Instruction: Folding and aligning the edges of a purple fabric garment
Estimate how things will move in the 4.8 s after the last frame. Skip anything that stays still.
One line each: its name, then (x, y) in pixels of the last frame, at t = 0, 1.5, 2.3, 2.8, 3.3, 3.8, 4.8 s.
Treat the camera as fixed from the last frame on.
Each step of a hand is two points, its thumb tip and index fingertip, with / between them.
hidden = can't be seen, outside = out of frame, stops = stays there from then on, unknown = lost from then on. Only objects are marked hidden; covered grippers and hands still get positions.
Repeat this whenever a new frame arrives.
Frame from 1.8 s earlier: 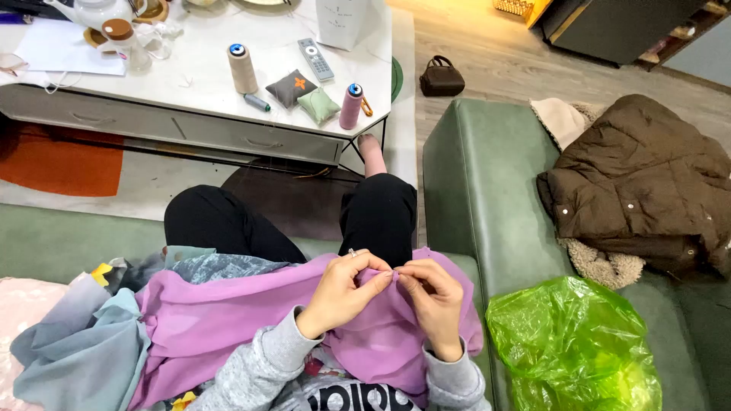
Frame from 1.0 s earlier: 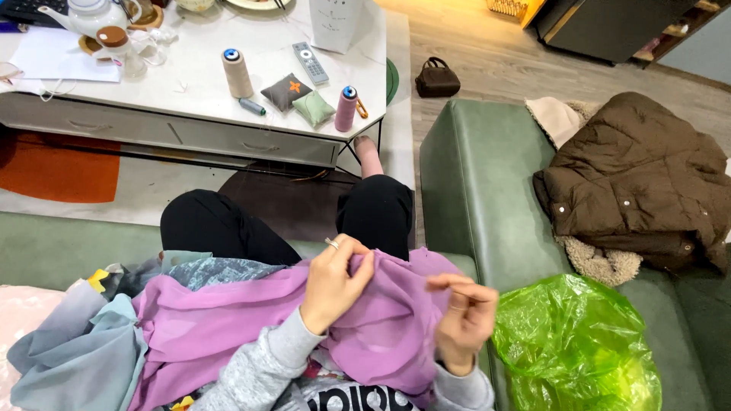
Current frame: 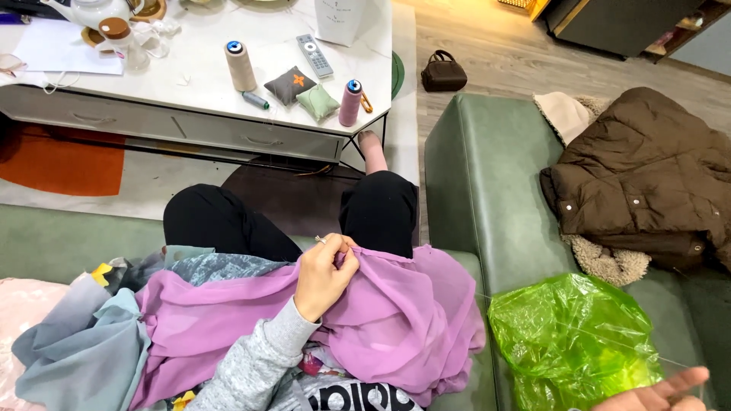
sewing needle with thread: hidden (415, 245) (386, 252) (375, 252) (399, 257) (395, 249) (376, 247)
left hand: (348, 253)/(344, 263) (337, 250)/(351, 241) (336, 249)/(339, 241) (333, 249)/(338, 248) (341, 240)/(346, 243) (356, 242)/(348, 237) (351, 244)/(349, 245)
right hand: outside (424, 243)/(426, 247) (384, 260)/(386, 253) (380, 259)/(404, 256) (400, 260)/(422, 271) (400, 252)/(395, 249) (385, 248)/(378, 248)

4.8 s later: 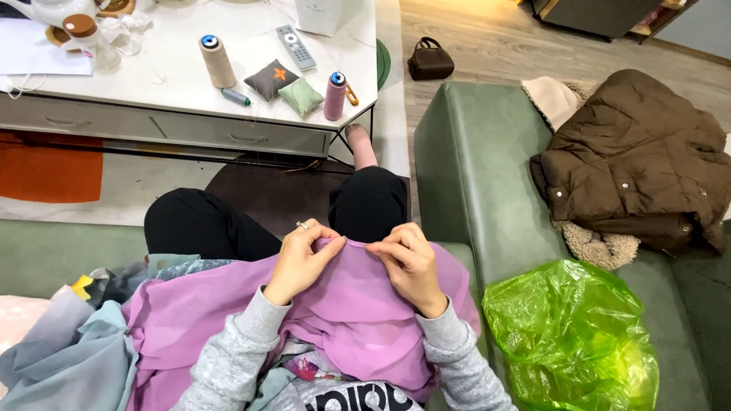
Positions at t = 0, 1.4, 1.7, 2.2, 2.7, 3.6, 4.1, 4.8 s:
purple sheer fabric garment: (320, 306) (333, 323) (333, 324) (331, 319) (327, 306) (325, 299) (324, 299) (330, 315)
sewing needle with thread: (365, 245) (382, 267) (382, 266) (394, 253) (406, 232) (408, 227) (407, 227) (407, 233)
left hand: (340, 242)/(339, 243) (369, 272)/(363, 278) (367, 270)/(363, 278) (357, 262)/(359, 244) (350, 237)/(350, 225) (352, 227)/(354, 225) (360, 226)/(354, 222) (369, 245)/(365, 250)
right hand: (375, 246)/(368, 247) (394, 269)/(415, 277) (395, 268)/(417, 275) (397, 255)/(416, 262) (408, 234)/(420, 240) (412, 229)/(425, 236) (413, 229)/(426, 236) (413, 239)/(421, 244)

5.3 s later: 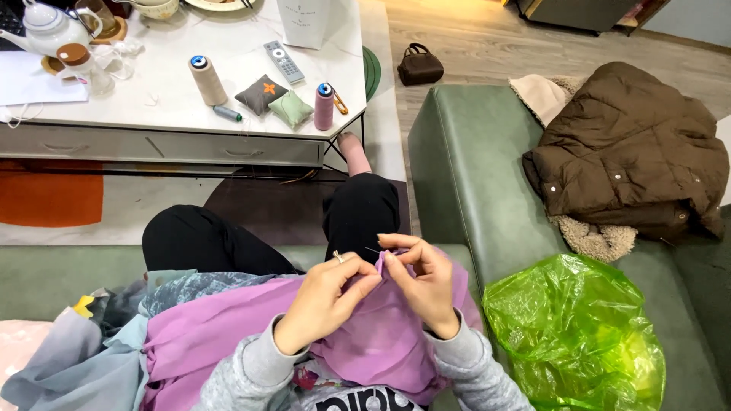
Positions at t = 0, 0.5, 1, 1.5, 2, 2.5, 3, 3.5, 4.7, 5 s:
purple sheer fabric garment: (331, 337) (327, 334) (328, 334) (328, 334) (330, 337) (334, 322) (328, 316) (326, 309) stops
sewing needle with thread: (373, 249) (388, 262) (393, 261) (390, 260) (378, 269) (388, 251) (395, 237) (395, 229) (395, 221) (395, 220)
left hand: (375, 278)/(372, 282) (356, 273)/(352, 282) (357, 271)/(351, 281) (360, 273)/(354, 280) (365, 276)/(357, 283) (335, 265)/(349, 247) (335, 247)/(342, 234) (340, 235)/(345, 228) (337, 220)/(348, 222) (335, 218)/(348, 221)
right hand: (388, 257)/(399, 269) (395, 263)/(413, 270) (401, 261)/(420, 270) (395, 263)/(415, 272) (391, 269)/(412, 278) (399, 246)/(419, 255) (402, 238)/(415, 245) (403, 231)/(417, 239) (403, 224)/(415, 231) (401, 222)/(413, 229)

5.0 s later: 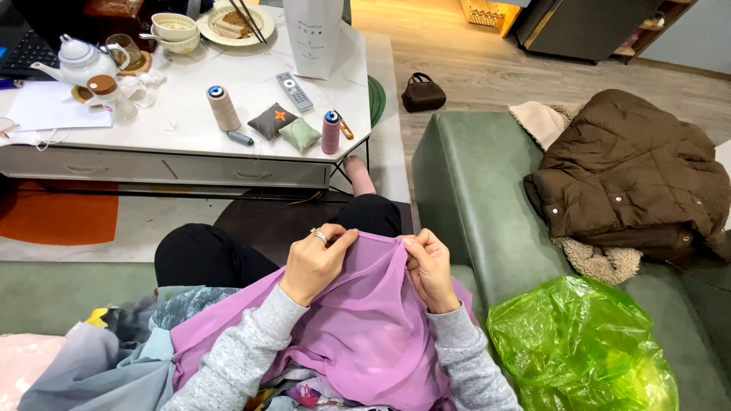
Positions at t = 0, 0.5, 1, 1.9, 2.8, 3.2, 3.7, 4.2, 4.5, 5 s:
purple sheer fabric garment: (333, 320) (332, 322) (338, 335) (340, 344) (340, 344) (343, 331) (343, 330) (350, 332) (339, 339) (337, 343)
sewing needle with thread: (400, 237) (393, 242) (377, 249) (371, 269) (372, 273) (368, 276) (370, 277) hidden hidden hidden
left hand: (342, 234)/(354, 238) (362, 234)/(354, 227) (375, 267)/(374, 269) (369, 283)/(368, 283) (367, 285)/(365, 289) (366, 286)/(366, 289) (366, 288)/(370, 289) (376, 297)/(371, 280) (355, 283)/(356, 277) (349, 280)/(352, 274)
right hand: (405, 240)/(417, 246) (400, 242)/(410, 248) (387, 255)/(396, 265) (382, 274)/(395, 283) (379, 277)/(379, 277) (371, 287)/(373, 279) (375, 286)/(373, 279) (464, 311)/(455, 318) (635, 339)/(621, 347) (711, 384)/(706, 379)

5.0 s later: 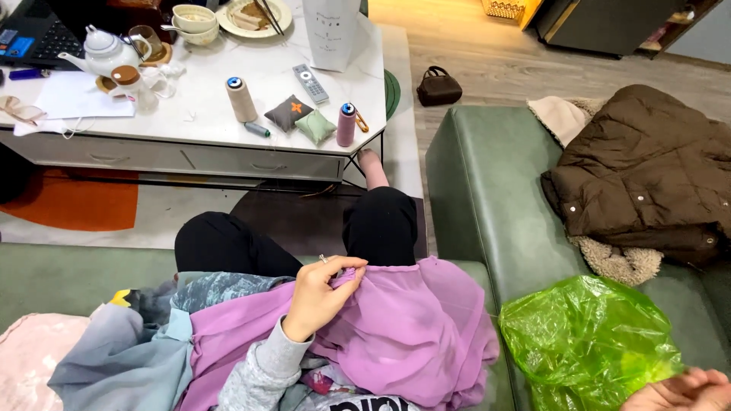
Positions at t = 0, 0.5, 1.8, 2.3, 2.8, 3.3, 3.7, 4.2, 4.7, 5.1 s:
purple sheer fabric garment: (348, 331) (347, 331) (447, 363) (350, 323) (433, 329) (353, 318) (361, 328) (361, 341) (357, 332) (357, 331)
sewing needle with thread: hidden (620, 307) hidden hidden hidden (516, 255) (537, 259) (535, 268) (477, 243) (486, 237)
left hand: (362, 271)/(365, 264) (359, 276)/(363, 270) (396, 385)/(413, 378) (287, 315)/(298, 300) (189, 349)/(200, 353) (251, 272)/(263, 262) (379, 285)/(378, 266) (355, 292)/(367, 278) (344, 272)/(354, 263) (329, 271)/(346, 260)
right hand: (730, 389)/(725, 383) (639, 308)/(644, 312) unknown

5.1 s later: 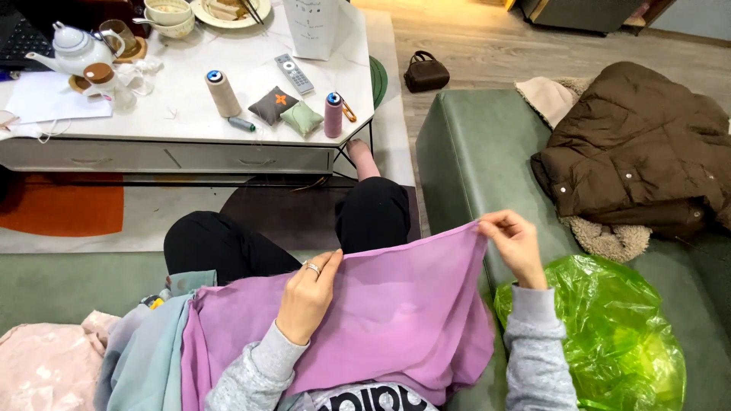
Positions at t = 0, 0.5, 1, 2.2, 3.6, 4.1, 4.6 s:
purple sheer fabric garment: (354, 322) (341, 330) (338, 329) (336, 327) (338, 330) stops
sewing needle with thread: (479, 220) (389, 250) (375, 253) (390, 249) (376, 256) (368, 254) (368, 260)
left hand: (322, 264)/(338, 252) (334, 267)/(332, 255) (323, 264)/(336, 257) (353, 250)/(349, 247) (342, 259)/(339, 263) (342, 254)/(338, 258) (358, 275)/(357, 275)
right hand: (479, 226)/(480, 221) (392, 254)/(393, 255) (370, 270)/(379, 259) (395, 256)/(394, 252) (380, 254)/(378, 256) (372, 252)/(372, 255) (377, 260)/(370, 261)

